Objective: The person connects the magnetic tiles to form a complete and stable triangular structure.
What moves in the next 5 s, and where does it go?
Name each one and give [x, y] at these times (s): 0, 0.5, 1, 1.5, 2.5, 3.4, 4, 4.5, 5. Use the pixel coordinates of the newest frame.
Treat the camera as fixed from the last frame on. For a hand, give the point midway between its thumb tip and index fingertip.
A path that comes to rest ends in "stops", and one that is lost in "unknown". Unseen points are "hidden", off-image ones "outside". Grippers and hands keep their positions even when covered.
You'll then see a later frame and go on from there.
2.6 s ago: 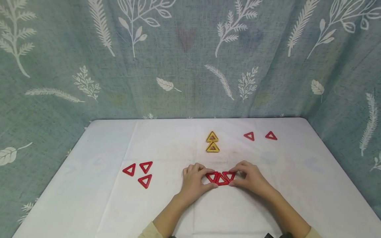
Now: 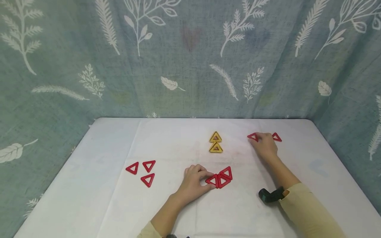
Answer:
red and yellow triangular magnetic tile: [213, 180] [213, 181] [213, 181] [213, 182] [217, 183] [217, 192] [218, 192] [223, 190] [223, 190]
red and yellow triangular magnetic tile: [227, 173] [226, 172] [221, 168] [221, 168] [220, 168] [217, 175] stops
red and yellow triangular magnetic tile: [253, 137] [250, 142] [247, 151] [243, 164] [234, 179] [230, 183] [230, 181] [230, 175] [230, 174]
right hand: [247, 137] [243, 142] [241, 151] [237, 164] [226, 178] [223, 182] [219, 182] [226, 176] [226, 175]

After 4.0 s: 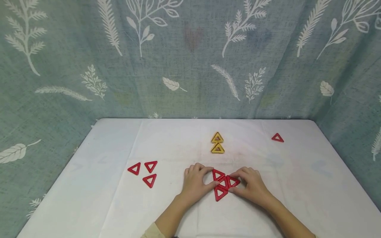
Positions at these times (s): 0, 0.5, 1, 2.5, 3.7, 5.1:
red and yellow triangular magnetic tile: [220, 192] [225, 190] [225, 190] [217, 192] [212, 186] [218, 179]
red and yellow triangular magnetic tile: [232, 182] [232, 176] [231, 174] [228, 185] [226, 187] [220, 181]
left hand: [209, 175] [207, 174] [206, 174] [212, 179] [202, 186] [210, 181]
right hand: [221, 182] [228, 176] [228, 175] [222, 178] [221, 186] [218, 185]

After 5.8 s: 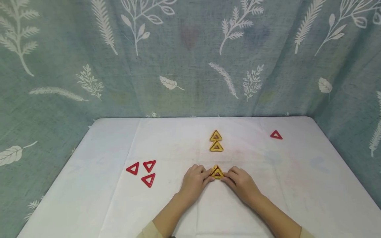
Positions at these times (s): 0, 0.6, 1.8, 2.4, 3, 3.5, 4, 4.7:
red and yellow triangular magnetic tile: [215, 172] [216, 164] [215, 158] stops
red and yellow triangular magnetic tile: [217, 174] [218, 166] [217, 159] stops
left hand: [206, 174] [207, 165] [206, 160] [185, 166] [153, 176] [134, 185] [139, 185] [144, 180]
right hand: [215, 177] [216, 169] [222, 155] [243, 143] [255, 139] [269, 134] [268, 133] [266, 136]

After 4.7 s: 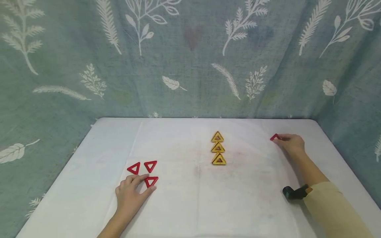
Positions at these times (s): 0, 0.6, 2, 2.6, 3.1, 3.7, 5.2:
red triangular magnetic tile: [276, 138] [270, 149] [257, 178] [248, 186] [239, 189] [231, 191] [227, 192]
red triangular magnetic tile: [151, 182] [155, 182] [176, 187] [190, 187] [201, 190] [210, 192] [216, 192]
left hand: [145, 181] [148, 182] [168, 187] [181, 188] [192, 190] [202, 191] [187, 184]
right hand: [269, 138] [263, 148] [250, 178] [240, 185] [231, 189] [223, 190] [219, 192]

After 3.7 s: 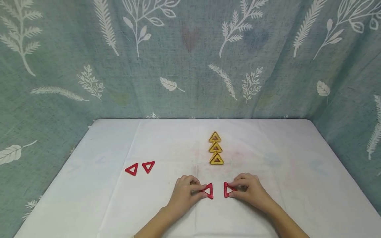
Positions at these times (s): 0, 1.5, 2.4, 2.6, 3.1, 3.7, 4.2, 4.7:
red triangular magnetic tile: [148, 167] [148, 167] [148, 167] [148, 166] [151, 165] [155, 170] [161, 170] [163, 169]
left hand: [200, 191] [185, 184] [141, 169] [138, 167] [142, 165] [149, 169] [153, 169] [154, 170]

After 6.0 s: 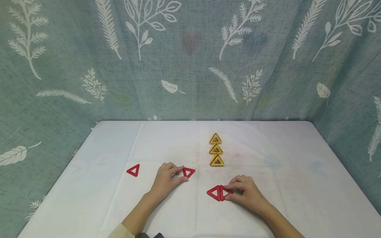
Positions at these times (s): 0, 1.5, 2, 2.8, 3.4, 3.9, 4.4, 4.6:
red triangular magnetic tile: [188, 173] [210, 182] stops
left hand: [179, 174] [200, 182] [195, 183] [166, 182] [132, 174] [130, 171] [133, 173] [133, 175]

